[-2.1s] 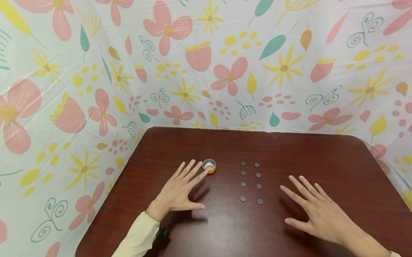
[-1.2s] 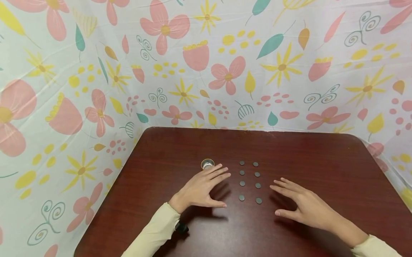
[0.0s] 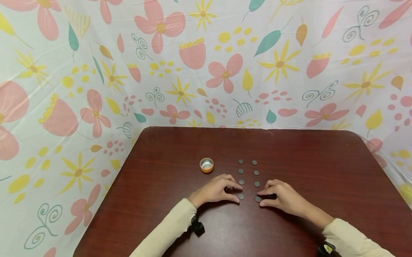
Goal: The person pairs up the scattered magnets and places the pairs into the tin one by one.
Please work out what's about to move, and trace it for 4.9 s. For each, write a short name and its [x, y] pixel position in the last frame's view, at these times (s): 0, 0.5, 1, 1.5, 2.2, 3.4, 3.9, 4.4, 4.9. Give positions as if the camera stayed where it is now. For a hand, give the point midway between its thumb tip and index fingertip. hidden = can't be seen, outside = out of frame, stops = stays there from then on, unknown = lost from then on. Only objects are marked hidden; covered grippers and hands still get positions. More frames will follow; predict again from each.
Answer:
dark gray disc magnet: [241, 196] [241, 196] [245, 197] [249, 197] [249, 201] [249, 200] [248, 201] [249, 199] [252, 197]
dark gray disc magnet: [258, 199] [258, 199] [255, 198] [253, 198] [253, 199] [249, 199] [249, 199] [249, 198] [252, 196]
left hand: [248, 196] [249, 197] [253, 198] [256, 199] [250, 188] [214, 165] stops
right hand: [264, 200] [263, 200] [261, 200] [260, 200] [260, 200] [253, 201] [254, 202] [255, 200] [258, 199]

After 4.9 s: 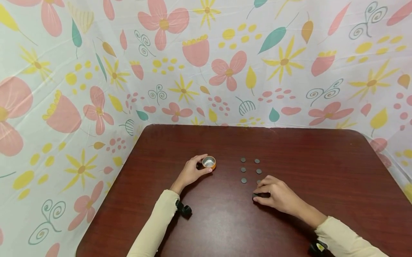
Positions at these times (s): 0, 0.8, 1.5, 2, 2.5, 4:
dark gray disc magnet: [254, 196] [244, 180] [226, 163] [214, 159] [211, 161] hidden
dark gray disc magnet: [254, 195] [244, 180] [226, 163] [214, 158] [211, 160] hidden
left hand: [216, 162] [217, 163] [217, 162] [217, 162] [216, 163] [227, 162]
right hand: [261, 198] [249, 183] [231, 165] [220, 161] [217, 162] [261, 167]

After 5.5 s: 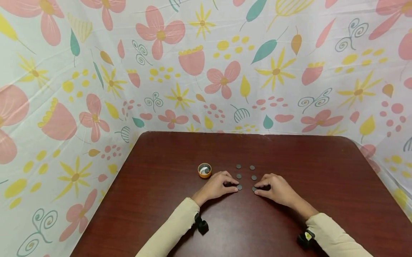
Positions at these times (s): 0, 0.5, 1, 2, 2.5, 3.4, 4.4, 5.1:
dark gray disc magnet: [239, 187] [241, 188] [244, 188] [244, 187] [243, 187] [244, 187] [244, 187] [248, 186]
dark gray disc magnet: [254, 188] [253, 188] [249, 188] [245, 187] [244, 187] [244, 187] [244, 187] [248, 185]
left hand: [246, 187] [247, 187] [251, 187] [248, 184] [234, 172] [210, 170] stops
right hand: [260, 190] [259, 189] [255, 190] [254, 188] [252, 186] [248, 188] [249, 189] [253, 188]

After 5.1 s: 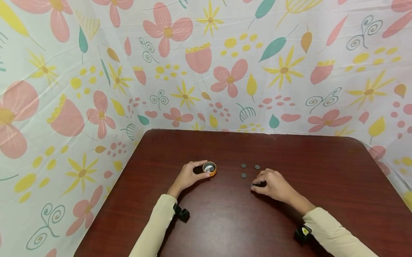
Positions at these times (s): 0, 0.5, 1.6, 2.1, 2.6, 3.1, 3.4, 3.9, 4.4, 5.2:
dark gray disc magnet: [253, 186] [253, 185] [237, 173] [223, 165] [213, 166] [210, 167] [210, 167] hidden hidden hidden
dark gray disc magnet: [253, 185] [253, 184] [237, 172] [223, 165] [213, 165] [210, 167] [210, 166] hidden hidden hidden
left hand: [215, 168] [215, 168] [215, 168] [215, 168] [215, 168] [215, 168] [215, 168] [215, 167] [225, 163] [249, 177]
right hand: [258, 187] [258, 186] [242, 175] [229, 167] [219, 168] [217, 169] [217, 169] [224, 164] [250, 167] [270, 177]

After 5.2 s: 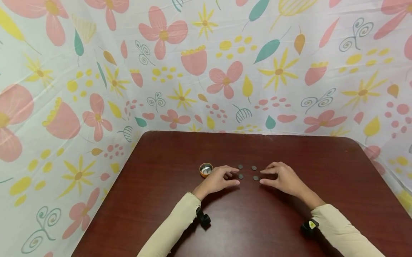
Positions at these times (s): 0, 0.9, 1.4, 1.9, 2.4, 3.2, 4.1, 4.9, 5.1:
dark gray disc magnet: [256, 178] [255, 177] [251, 177] [249, 176] [248, 176] [244, 176] stops
left hand: [246, 177] [247, 176] [250, 176] [252, 176] [252, 176] [244, 168] [213, 168] stops
right hand: [266, 178] [261, 179] [258, 178] [256, 178] [256, 178] [255, 176] [251, 176] stops

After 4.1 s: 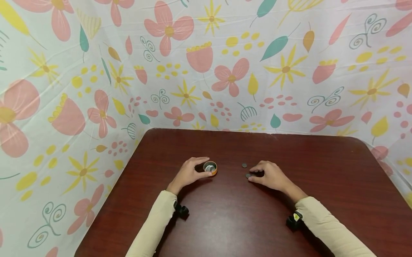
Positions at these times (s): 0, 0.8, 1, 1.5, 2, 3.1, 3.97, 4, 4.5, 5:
dark gray disc magnet: [248, 176] [248, 176] [248, 176] [249, 176] [251, 174] [247, 168] [221, 164] [221, 164] [214, 164] [212, 165]
dark gray disc magnet: [248, 175] [248, 175] [248, 175] [249, 175] [251, 173] [247, 168] [221, 163] [220, 163] [214, 163] [212, 165]
right hand: [256, 175] [254, 177] [254, 177] [255, 177] [257, 176] [253, 170] [227, 165] [227, 165] [220, 166] [218, 167]

